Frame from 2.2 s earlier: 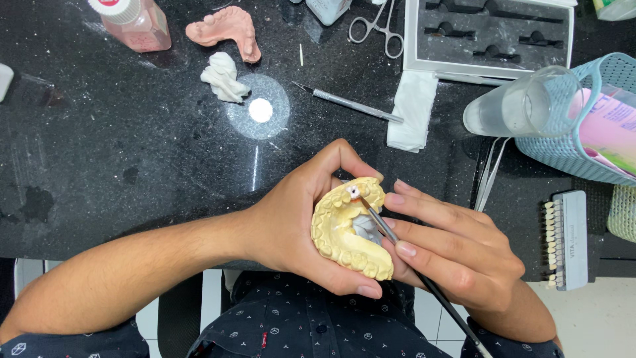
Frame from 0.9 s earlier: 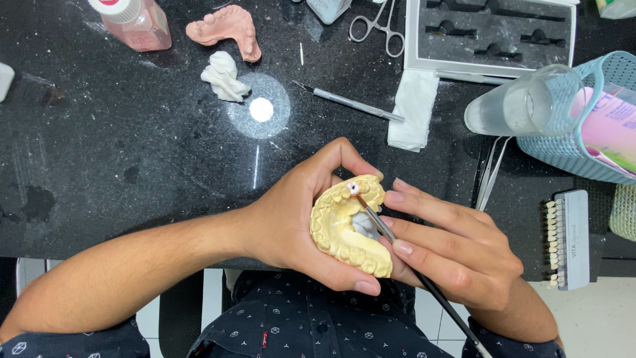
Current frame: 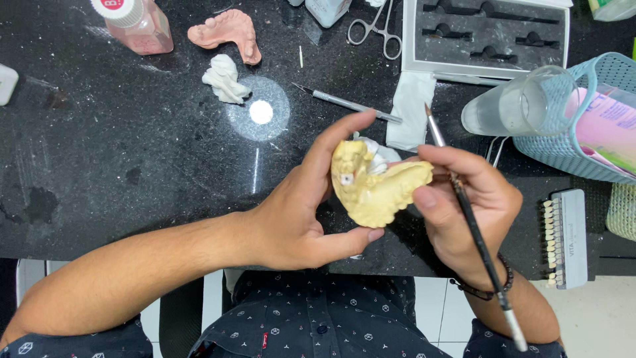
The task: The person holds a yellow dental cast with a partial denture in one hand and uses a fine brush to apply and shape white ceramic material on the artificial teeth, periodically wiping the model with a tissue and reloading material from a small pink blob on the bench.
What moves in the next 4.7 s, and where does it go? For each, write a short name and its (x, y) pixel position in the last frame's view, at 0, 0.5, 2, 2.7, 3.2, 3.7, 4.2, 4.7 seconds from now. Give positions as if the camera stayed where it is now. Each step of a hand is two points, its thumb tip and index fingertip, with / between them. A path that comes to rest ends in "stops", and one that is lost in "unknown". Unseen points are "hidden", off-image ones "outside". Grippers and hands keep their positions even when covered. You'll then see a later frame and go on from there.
yellow dental cast: (374, 189) (379, 219) (350, 175) (351, 174) (356, 169) (357, 169) (357, 173) (360, 163)
fine black-handled brush: (475, 229) (468, 232) (467, 254) (469, 256) (473, 259) (473, 258) (463, 249) (451, 265)
large crumpled white tissue: (378, 155) (356, 156) (326, 103) (326, 106) (329, 107) (332, 106) (327, 104) (317, 101)
left hand: (373, 237)/(366, 112) (369, 250)/(405, 150) (357, 181)/(373, 138) (357, 181)/(376, 137) (362, 189)/(370, 124) (361, 187)/(369, 126) (362, 175)/(370, 134) (351, 173)/(352, 146)
right hand: (421, 190)/(425, 153) (405, 192)/(415, 147) (386, 216)/(395, 210) (380, 210)/(395, 209) (385, 215)/(399, 210) (383, 213)/(397, 211) (388, 208)/(400, 201) (375, 212)/(391, 209)

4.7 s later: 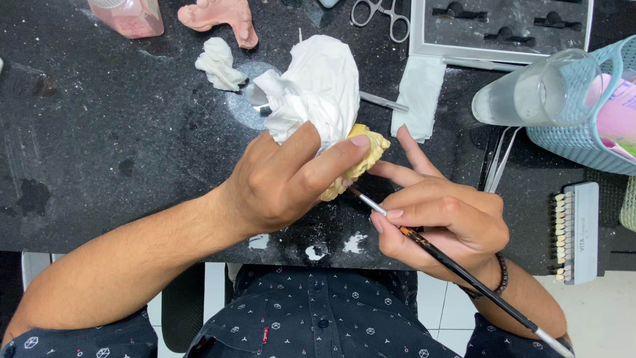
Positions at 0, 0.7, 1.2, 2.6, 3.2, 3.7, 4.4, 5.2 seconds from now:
yellow dental cast: (362, 159) (360, 160) (353, 149) (321, 257) (323, 257) (323, 255) (325, 252) (233, 68)
fine black-handled brush: (459, 271) (455, 274) (463, 261) (462, 293) (465, 290) (463, 291) (535, 283) outside
large crumpled white tissue: (314, 89) (315, 91) (313, 121) hidden hidden hidden (354, 284) (324, 130)
left hand: (352, 169)/(353, 141) (355, 170)/(352, 137) (363, 186)/(338, 99) (352, 191)/(352, 265) (357, 193)/(353, 268) (359, 191)/(357, 268) (367, 182)/(381, 276) outside/(328, 25)
right hand: (378, 211)/(395, 209) (370, 214)/(386, 210) (405, 217)/(431, 207) (386, 262)/(409, 255) (386, 262)/(402, 249) (386, 263)/(401, 249) (470, 234)/(507, 226) outside

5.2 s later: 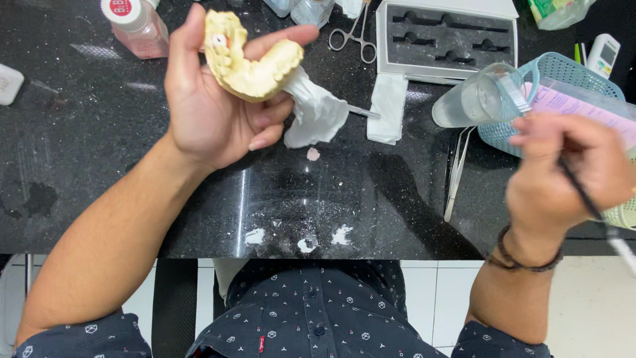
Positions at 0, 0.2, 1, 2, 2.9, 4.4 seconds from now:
yellow dental cast: (246, 65) (200, 45) (219, 77) (301, 179) stops
fine black-handled brush: (576, 184) (424, 163) (507, 165) (393, 235) (404, 229) (397, 236)
large crumpled white tissue: (314, 111) (281, 91) (261, 141) hidden hidden hidden
left hand: (190, 12)/(315, 33) outside/(263, 47) (185, 62)/(292, 112) (293, 224)/(322, 218) (297, 222)/(315, 212) (306, 224)/(331, 217)
right hand: (528, 114)/(534, 118) (400, 142)/(405, 135) (439, 112)/(456, 114) (347, 201)/(363, 190) (350, 195)/(365, 185) (350, 200)/(367, 186)

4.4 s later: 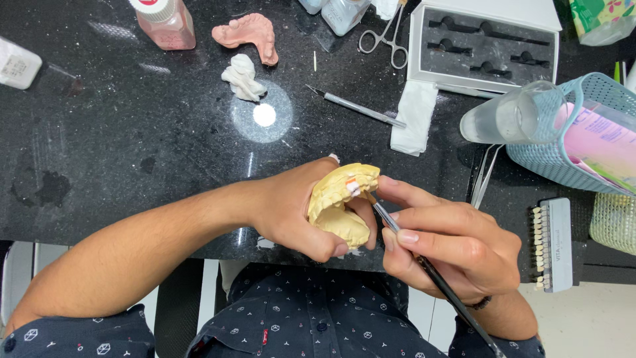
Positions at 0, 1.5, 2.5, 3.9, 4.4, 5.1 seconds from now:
yellow dental cast: (336, 202) (339, 201) (339, 202) (362, 172) (351, 154) (343, 148)
fine black-handled brush: (440, 281) (446, 278) (448, 276) (443, 232) (482, 259) (433, 261)
large crumpled white tissue: hidden hidden hidden (380, 121) (347, 93) (315, 80)
left hand: (335, 252)/(360, 244) (335, 249)/(357, 240) (335, 248)/(353, 238) (366, 208)/(379, 106) (364, 186)/(348, 100) (366, 171)/(326, 103)
right hand: (385, 231)/(410, 223) (386, 228)/(411, 216) (389, 228)/(414, 219) (381, 188)/(406, 169) (424, 226)/(400, 199) (369, 211)/(387, 203)

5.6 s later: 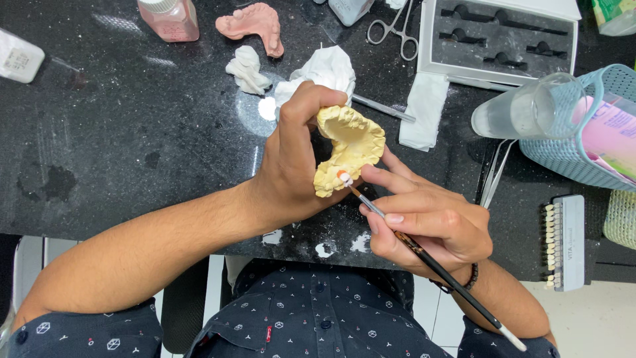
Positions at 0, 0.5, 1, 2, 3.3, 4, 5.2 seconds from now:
yellow dental cast: (352, 148) (353, 149) (354, 150) (298, 78) (321, 116) (351, 172) (340, 173)
fine black-handled brush: (435, 266) (436, 267) (435, 269) outside (580, 250) (452, 268) (460, 260)
large crumpled white tissue: (322, 74) (323, 74) (323, 74) (278, 15) (279, 70) (328, 110) (322, 79)
left hand: (375, 164)/(334, 99) (377, 167)/(336, 102) (376, 166)/(336, 102) (340, 93)/(262, 16) (354, 141)/(314, 47) (350, 213)/(386, 130) (359, 165)/(343, 130)
right hand: (369, 209)/(390, 205) (367, 208)/(388, 204) (366, 211)/(388, 208) (616, 128)/(618, 137) (522, 188)/(527, 189) (380, 221)/(401, 212) (389, 216)/(405, 213)

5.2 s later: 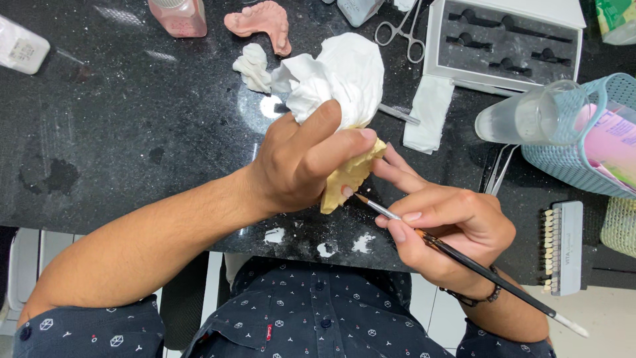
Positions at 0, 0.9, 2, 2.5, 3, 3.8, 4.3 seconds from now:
yellow dental cast: (351, 174) (362, 173) (369, 184) (370, 186) (368, 185) (365, 176) (363, 173)
fine black-handled brush: (469, 264) (487, 262) (496, 269) (496, 269) (493, 269) (477, 272) (473, 269)
large crumpled white tissue: (336, 80) (347, 90) (353, 99) (355, 101) (355, 101) (353, 97) (349, 98)
left hand: (368, 167)/(357, 131) (374, 171)/(390, 184) (376, 175)/(395, 202) (375, 174)/(395, 204) (375, 176)/(393, 199) (372, 170)/(392, 189) (366, 167)/(388, 183)

